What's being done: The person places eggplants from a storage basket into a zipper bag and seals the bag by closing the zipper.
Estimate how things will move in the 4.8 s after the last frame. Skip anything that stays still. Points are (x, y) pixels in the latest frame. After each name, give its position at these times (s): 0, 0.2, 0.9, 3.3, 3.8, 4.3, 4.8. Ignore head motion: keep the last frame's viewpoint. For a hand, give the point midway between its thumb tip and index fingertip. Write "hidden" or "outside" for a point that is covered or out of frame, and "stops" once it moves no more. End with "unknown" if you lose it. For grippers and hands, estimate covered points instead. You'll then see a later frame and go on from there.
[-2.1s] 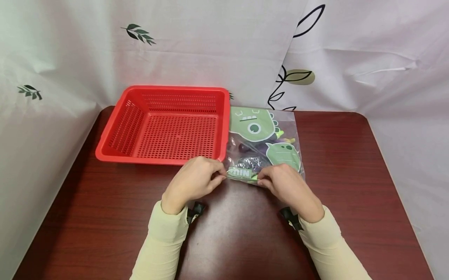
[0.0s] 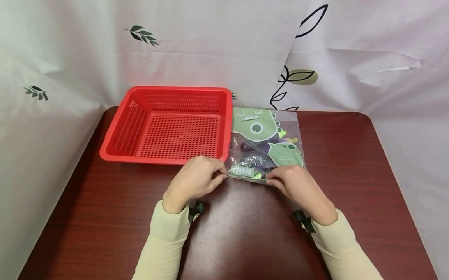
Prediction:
right hand: (265, 182) (266, 183) (270, 183) (281, 182) (282, 181) (284, 181) (287, 181)

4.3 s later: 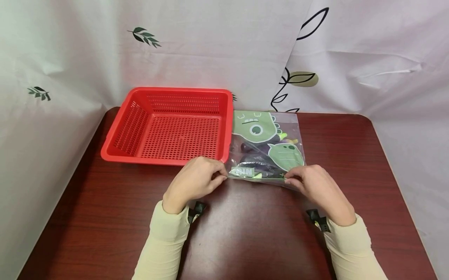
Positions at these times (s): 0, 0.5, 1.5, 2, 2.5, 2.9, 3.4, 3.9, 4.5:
right hand: (285, 183) (288, 183) (292, 184) (294, 183) (296, 184) (298, 184) (301, 184) (303, 184) (306, 184)

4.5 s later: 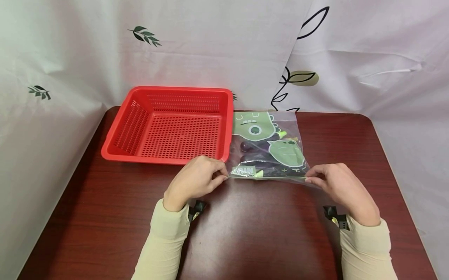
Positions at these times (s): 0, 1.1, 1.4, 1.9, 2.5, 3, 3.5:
right hand: (306, 182) (312, 182) (314, 182) (316, 183) (319, 184) (319, 184) (317, 188)

